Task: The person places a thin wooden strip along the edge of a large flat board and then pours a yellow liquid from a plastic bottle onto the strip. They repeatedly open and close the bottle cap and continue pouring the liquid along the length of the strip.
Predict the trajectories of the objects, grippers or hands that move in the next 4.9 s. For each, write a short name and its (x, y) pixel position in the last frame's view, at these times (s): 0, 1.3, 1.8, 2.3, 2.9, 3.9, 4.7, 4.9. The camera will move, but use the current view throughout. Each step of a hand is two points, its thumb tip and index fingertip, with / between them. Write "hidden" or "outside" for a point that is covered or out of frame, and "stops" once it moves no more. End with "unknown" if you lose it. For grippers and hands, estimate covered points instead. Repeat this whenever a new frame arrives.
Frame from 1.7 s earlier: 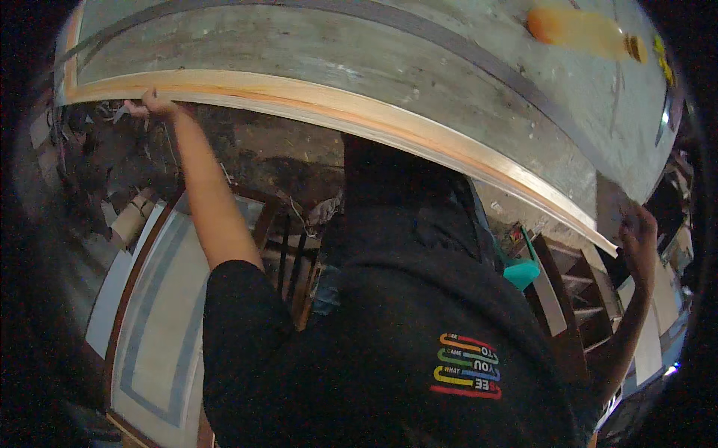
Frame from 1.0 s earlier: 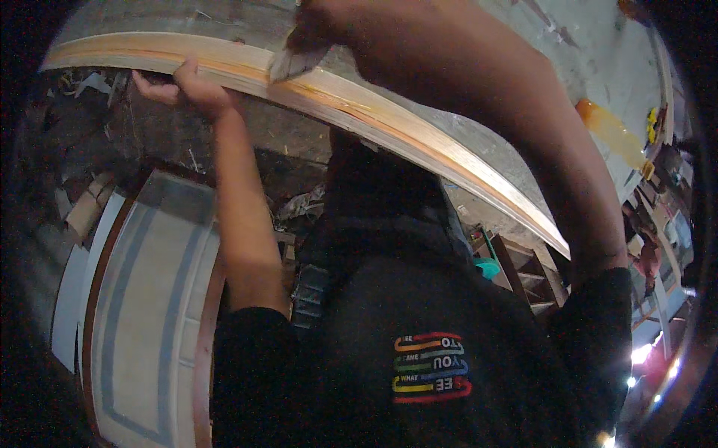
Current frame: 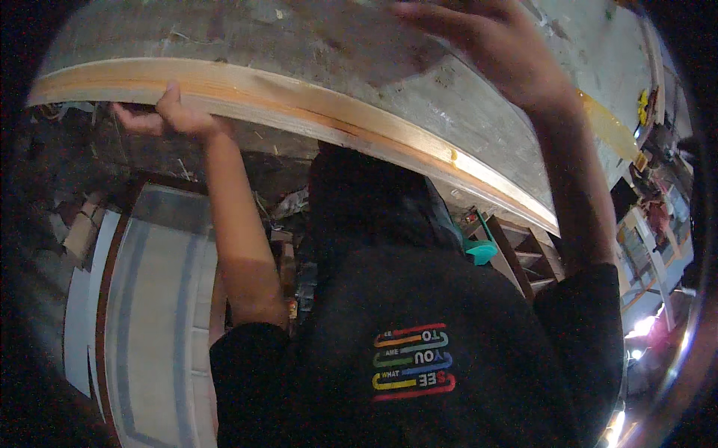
flat gray glue scraper: (387, 47) (369, 91) (533, 168) (553, 192) (576, 215) (568, 175) (499, 141) (460, 116)
left hand: (177, 83)/(118, 96) (185, 63)/(124, 77) (163, 50)/(128, 71) (504, 172)/(446, 156) (475, 136)/(414, 125) (496, 183)/(472, 177) (435, 179)/(374, 142) (435, 197)/(378, 141)
right hand: (417, 8)/(393, 1) (394, 81)/(380, 68) (542, 181)/(530, 179) (560, 203)/(549, 201) (578, 229)/(574, 223) (576, 181)/(576, 164) (514, 132)/(503, 108) (474, 99)/(468, 74)

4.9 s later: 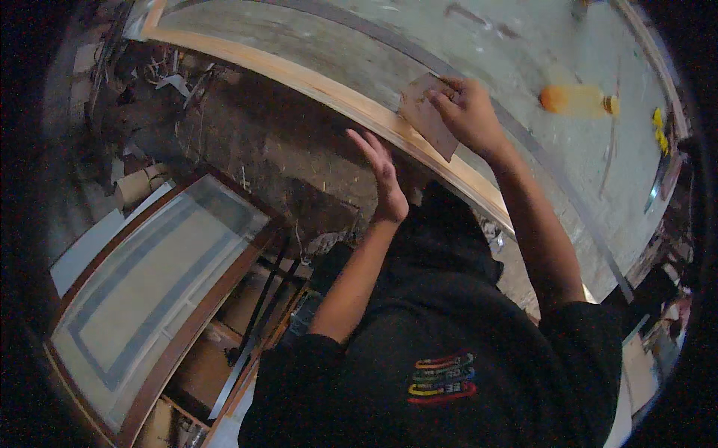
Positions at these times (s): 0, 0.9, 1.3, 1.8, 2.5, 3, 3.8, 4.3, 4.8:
flat gray glue scraper: (429, 115) (259, 23) (215, 10) (159, 22) (234, 19) (218, 17) (496, 152) (578, 246) (612, 308)
left hand: (386, 167)/(354, 127) (218, 89)/(234, 68) (165, 81)/(178, 69) (148, 38)/(154, 31) (163, 27)/(164, 20) (184, 33)/(180, 39) (215, 44)/(197, 52) (248, 52)/(230, 61) (406, 122)/(383, 110)
right hand: (432, 94)/(436, 82) (257, 4)/(262, 8) outside (165, 16)/(162, 18) (236, 29)/(226, 34) (220, 29)/(211, 31) (492, 179)/(481, 166) (569, 261)/(567, 258) (605, 312)/(604, 309)

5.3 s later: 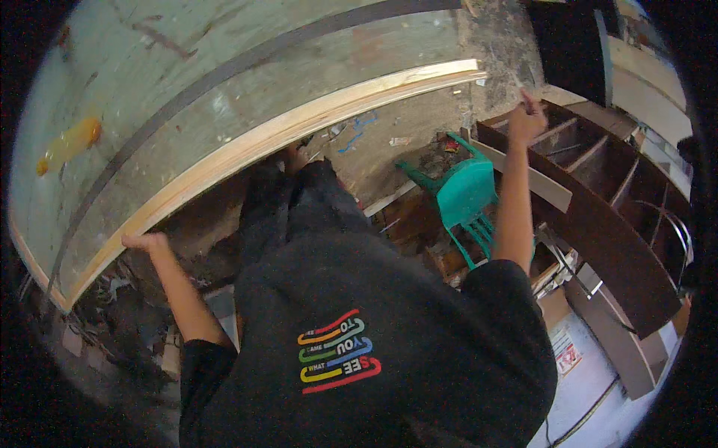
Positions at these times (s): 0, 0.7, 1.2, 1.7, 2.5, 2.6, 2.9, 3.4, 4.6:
flat gray glue scraper: (524, 97) (536, 104) (487, 63) (448, 52) (465, 46) (472, 46) (504, 33) (310, 48) (103, 190)
left hand: (122, 230)/(129, 213) (278, 144)/(297, 146) (333, 118)/(340, 124) (340, 119)/(344, 121) (338, 96)/(343, 96) (336, 97)/(341, 96) (337, 94)/(340, 92) (333, 105)/(350, 100) (276, 257)/(279, 246)
right hand: (521, 103)/(523, 90) (544, 119)/(553, 117) (501, 67)/(503, 62) (474, 43)/(464, 41) (476, 43)/(464, 38) (487, 44)/(476, 39) (521, 33)/(511, 26) (340, 35)/(323, 27) (90, 190)/(89, 190)

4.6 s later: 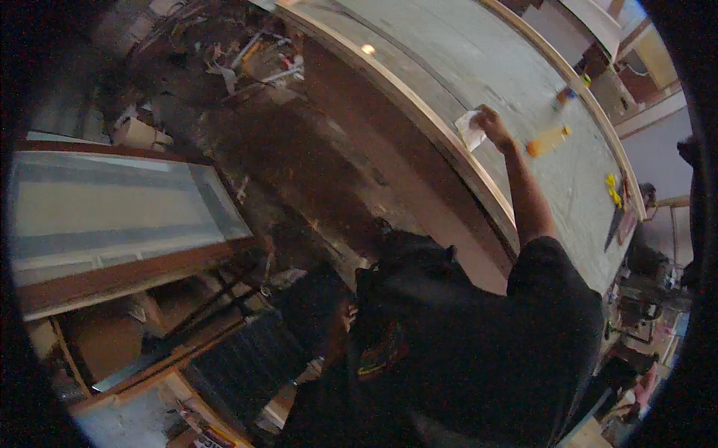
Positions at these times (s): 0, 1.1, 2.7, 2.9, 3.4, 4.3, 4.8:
flat gray glue scraper: (470, 130) (336, 23) (268, 8) (270, 10) (266, 6) (261, 2) (261, 2)
left hand: (343, 297)/(350, 297) (248, 172)/(253, 179) (260, 9)/(265, 13) (262, 9)/(264, 15) (266, 4)/(267, 8) (355, 40)/(367, 29) (351, 46)/(363, 29)
right hand: (475, 118)/(471, 114) (340, 17)/(337, 11) (271, 27)/(277, 26) (286, 40)/(290, 42) (291, 44)/(295, 44) (322, 203)/(319, 208) (509, 118)/(509, 127)

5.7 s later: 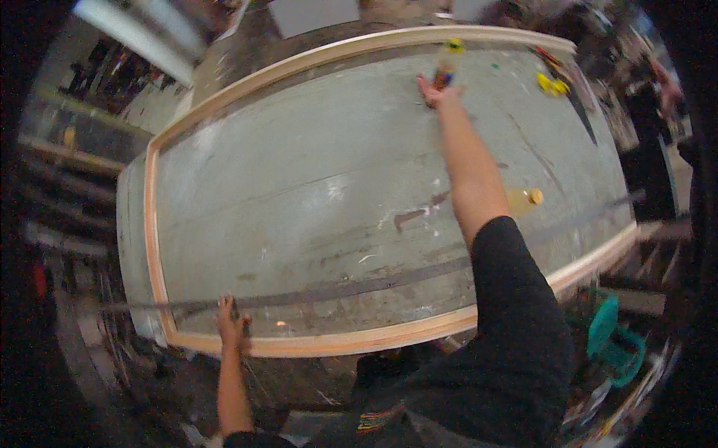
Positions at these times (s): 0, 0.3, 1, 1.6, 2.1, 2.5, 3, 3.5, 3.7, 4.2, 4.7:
plastic bottle with green cap and blue label: (445, 69) (453, 79) (343, 396) outside (555, 447) (559, 437) (554, 444) outside outside outside (601, 440)
left hand: (246, 319)/(231, 296) (255, 302)/(239, 276) (254, 294)/(238, 275) (248, 306)/(237, 293) (258, 287)/(253, 278) (286, 287)/(271, 278) (294, 289)/(289, 277) (412, 380)/(410, 349) outside/(483, 429) outside/(478, 418) (343, 269)/(336, 240)
right hand: (466, 86)/(434, 77) (472, 72)/(465, 69) (433, 272)/(445, 240) (576, 370)/(598, 346) (611, 368)/(615, 349) (608, 361)/(605, 343) (604, 369)/(601, 350) (590, 372)/(583, 357) (552, 348)/(534, 346) (537, 364)/(515, 368) unknown

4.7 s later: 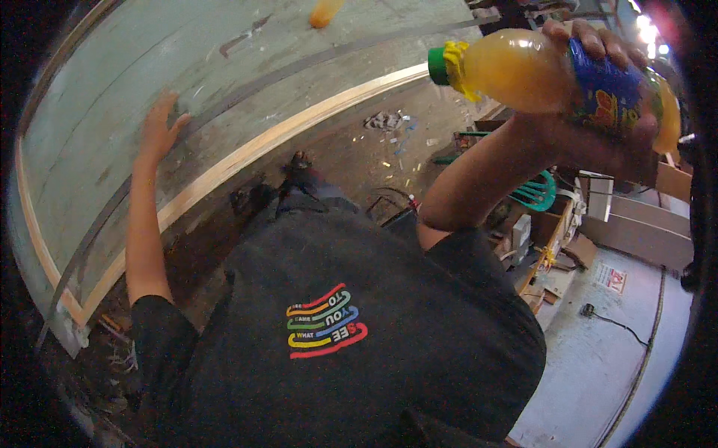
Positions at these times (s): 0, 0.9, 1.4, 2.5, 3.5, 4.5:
plastic bottle with green cap and blue label: (555, 81) (568, 73) (562, 83) (446, 9) (395, 13) (396, 16)
right hand: (650, 135)/(639, 63) (633, 105)/(617, 51) (645, 147)/(640, 76) outside outside outside

